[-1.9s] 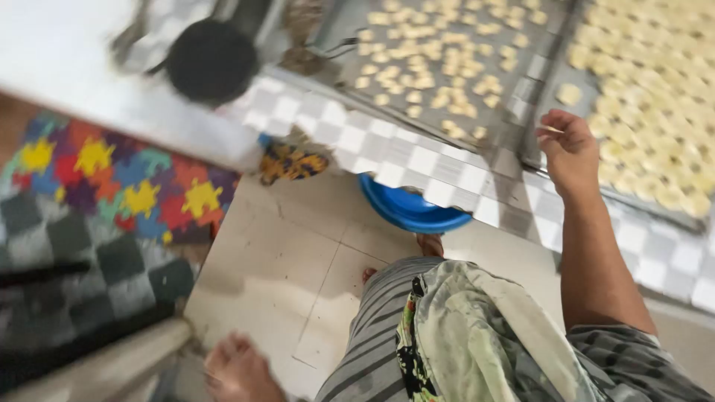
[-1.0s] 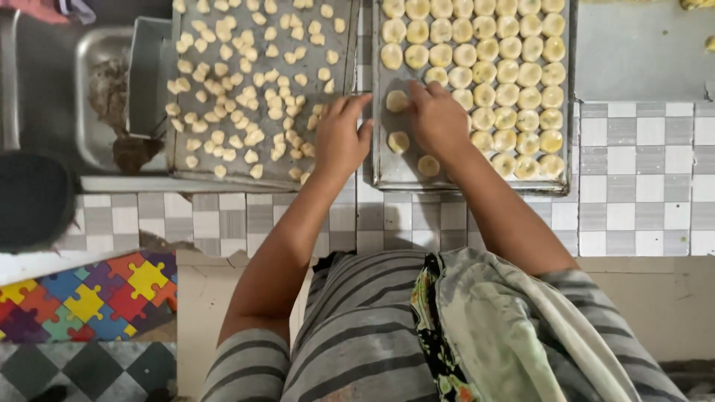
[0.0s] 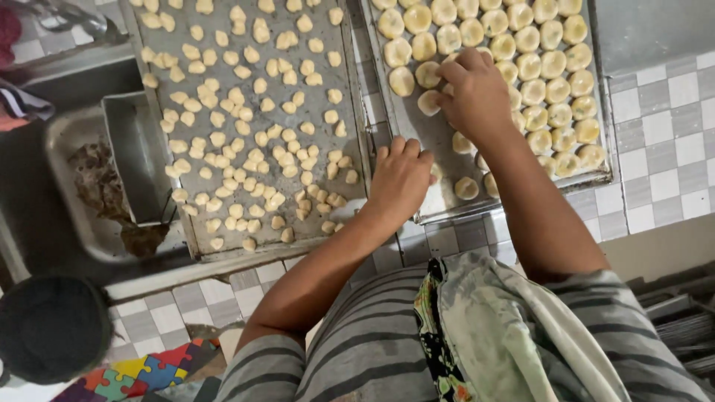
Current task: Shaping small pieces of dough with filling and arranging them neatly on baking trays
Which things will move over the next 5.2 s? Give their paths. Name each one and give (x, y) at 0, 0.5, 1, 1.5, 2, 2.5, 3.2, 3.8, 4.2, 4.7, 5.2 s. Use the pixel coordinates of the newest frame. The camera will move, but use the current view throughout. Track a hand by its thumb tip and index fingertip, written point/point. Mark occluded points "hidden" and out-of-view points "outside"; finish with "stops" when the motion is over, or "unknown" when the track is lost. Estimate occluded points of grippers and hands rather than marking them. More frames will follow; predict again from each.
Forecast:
dimpled dough round: (433, 174) (410, 142) (407, 108) stops
dimpled dough round: (466, 189) (466, 189) (466, 189) (466, 189) (466, 189) (466, 189) (473, 166) (466, 165) stops
small pale dough piece: hidden hidden hidden hidden hidden hidden hidden hidden hidden (334, 202) (428, 229)
small pale dough piece: hidden hidden hidden hidden hidden hidden hidden hidden (369, 223) (346, 228) (324, 233)
left hand: (432, 178)/(425, 162) (410, 149)/(409, 141) (407, 110)/(401, 103) (377, 143)/(377, 126) (398, 205)/(396, 188) (450, 198)/(448, 179) (474, 165)/(466, 158) (457, 182)/(459, 165) (362, 201)/(355, 181) (340, 237)/(343, 225) (319, 232)/(317, 210)
right hand: (444, 97)/(444, 74) (422, 139)/(421, 94) (411, 152)/(411, 99) (414, 141)/(432, 80) (451, 183)/(464, 131) (499, 191)/(516, 163) (499, 196)/(518, 163) (456, 216)/(473, 162) (448, 209)/(461, 158) (362, 227)/(344, 215) (427, 230)/(426, 215)

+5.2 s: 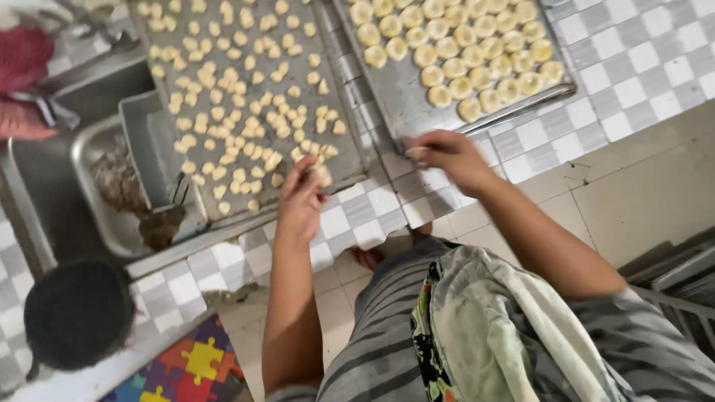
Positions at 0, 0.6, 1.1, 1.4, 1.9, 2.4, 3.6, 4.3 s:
small pale dough piece: (416, 152) (673, 66) (683, 25) (653, 40) (649, 44) stops
small pale dough piece: (323, 176) (507, 164) (625, 82) (626, 47) (624, 50) stops
small pale dough piece: hidden (501, 176) (529, 134) (544, 110) (567, 74) (612, 11) (621, 28) (621, 28)
left hand: (318, 175)/(314, 158) (500, 156)/(510, 156) (627, 84)/(617, 77) (635, 49)/(634, 39) (590, 69)/(572, 62) (637, 4)/(596, 10) (292, 196)/(267, 192) (293, 228)/(291, 218)
right hand: (416, 156)/(412, 144) (661, 65)/(666, 57) outside outside (596, 28)/outside outside (479, 99)/(481, 49) (352, 179)/(344, 176)

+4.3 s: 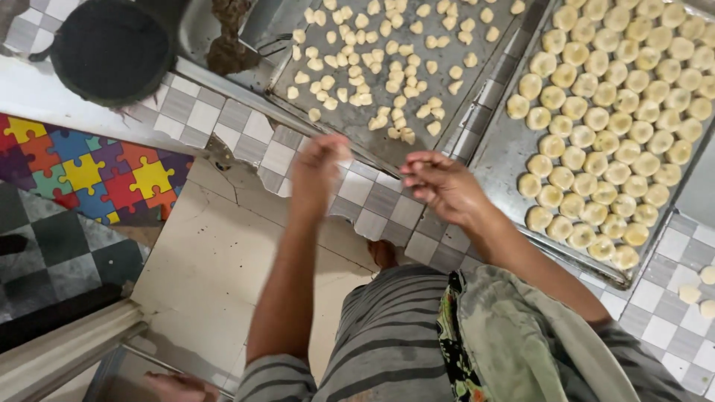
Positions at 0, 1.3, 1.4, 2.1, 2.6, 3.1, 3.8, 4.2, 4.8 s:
small pale dough piece: hidden hidden (333, 132) (691, 287) (689, 273) (686, 261) stops
small pale dough piece: hidden hidden (336, 160) (683, 284) (687, 264) (680, 274) (672, 287) stops
left hand: (337, 150)/(344, 142) (319, 119)/(306, 126) (335, 130)/(344, 134) (713, 298)/(708, 293) outside/(710, 262) (675, 294)/(678, 289) outside outside (447, 197)/(430, 178)
right hand: (415, 165)/(410, 156) (714, 304)/outside outside outside (690, 226)/outside outside outside outside outside

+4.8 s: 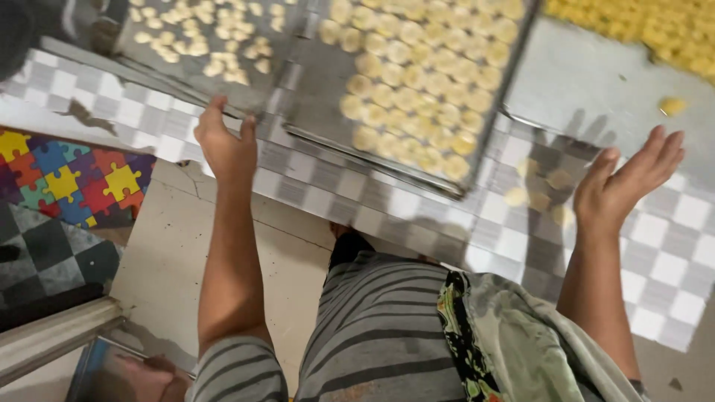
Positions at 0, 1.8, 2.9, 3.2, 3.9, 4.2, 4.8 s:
small pale dough piece: hidden hidden (501, 228) (499, 224) (495, 216) (484, 227) (484, 227)
left hand: (247, 117)/(221, 98) (295, 106)/(293, 103) (543, 237)/(548, 230) (537, 233)/(528, 228) (493, 210)/(482, 204) (495, 219)/(488, 207) (493, 237)/(487, 216)
right hand: (612, 152)/(660, 132) (364, 138)/(368, 120) (574, 209)/(591, 175) (552, 196)/(577, 170) (519, 231)/(524, 222) (518, 234)/(520, 219) (527, 180)/(546, 151)

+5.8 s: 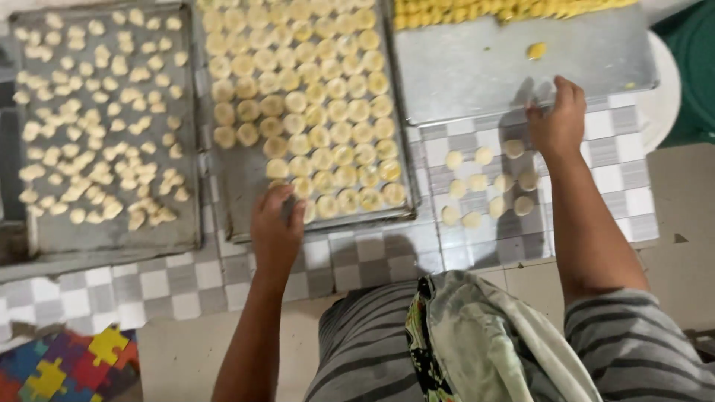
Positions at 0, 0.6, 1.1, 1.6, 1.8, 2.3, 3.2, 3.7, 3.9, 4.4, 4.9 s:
yellow filling ball: (536, 51) (560, 44) (628, 9) (621, 4) (606, 12) (595, 22) hidden hidden hidden hidden hidden
bunch of yellow filling balls: hidden hidden hidden hidden hidden (573, 7) (601, 20) (642, 25) (642, 24) (651, 40) (651, 40)
left hand: (303, 200)/(293, 187) (510, 46)/(498, 18) (510, 36)/(504, 23) (533, 38)/(523, 11) (541, 34)/(526, 10) (558, 33)/(540, 12) (572, 36)/(560, 12) (576, 47)/(572, 34) (561, 51)/(553, 32) (462, 7)/outside (451, 37)/(458, 25)
right hand: (531, 105)/(556, 75) (563, 36)/(561, 26) (629, 21)/(629, 4) (613, 17)/(617, 3) (604, 22)/outside (605, 20)/(608, 3) (586, 29)/(585, 4) (612, 48)/(603, 38) (610, 49)/(598, 36) (628, 37)/(617, 26) (594, 59)/(588, 34)

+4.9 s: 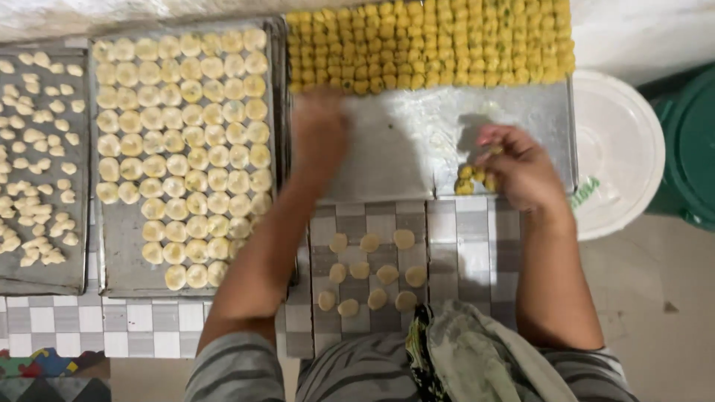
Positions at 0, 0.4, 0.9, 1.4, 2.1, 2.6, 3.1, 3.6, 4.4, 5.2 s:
bunch of yellow filling balls: (474, 178) (474, 178) (556, 189) (534, 190) (507, 187) stops
yellow filling ball: (495, 150) (566, 207) (607, 310) (517, 311) (419, 280) (425, 284) (425, 284) (425, 284) hidden hidden
yellow filling ball: hidden hidden hidden (515, 159) (410, 243) (409, 243) (408, 243) (407, 242) (407, 242) hidden
left hand: (337, 118)/(342, 108) (512, 197)/(506, 144) (527, 184)/(541, 175) (514, 165)/(530, 152) (415, 252)/(409, 241) (484, 199)/(457, 161) (458, 246)/(471, 220) (401, 285)/(388, 273) (474, 174)/(470, 165) (340, 256)/(326, 240)
right hand: (486, 165)/(481, 137) (590, 192)/(569, 188) (602, 311)/(603, 292) (503, 314)/(507, 298) (433, 285)/(444, 268) (508, 249)/(516, 226) (464, 232)/(462, 217) (407, 322)/(410, 313) (495, 187)/(495, 171) (381, 249)/(375, 232)

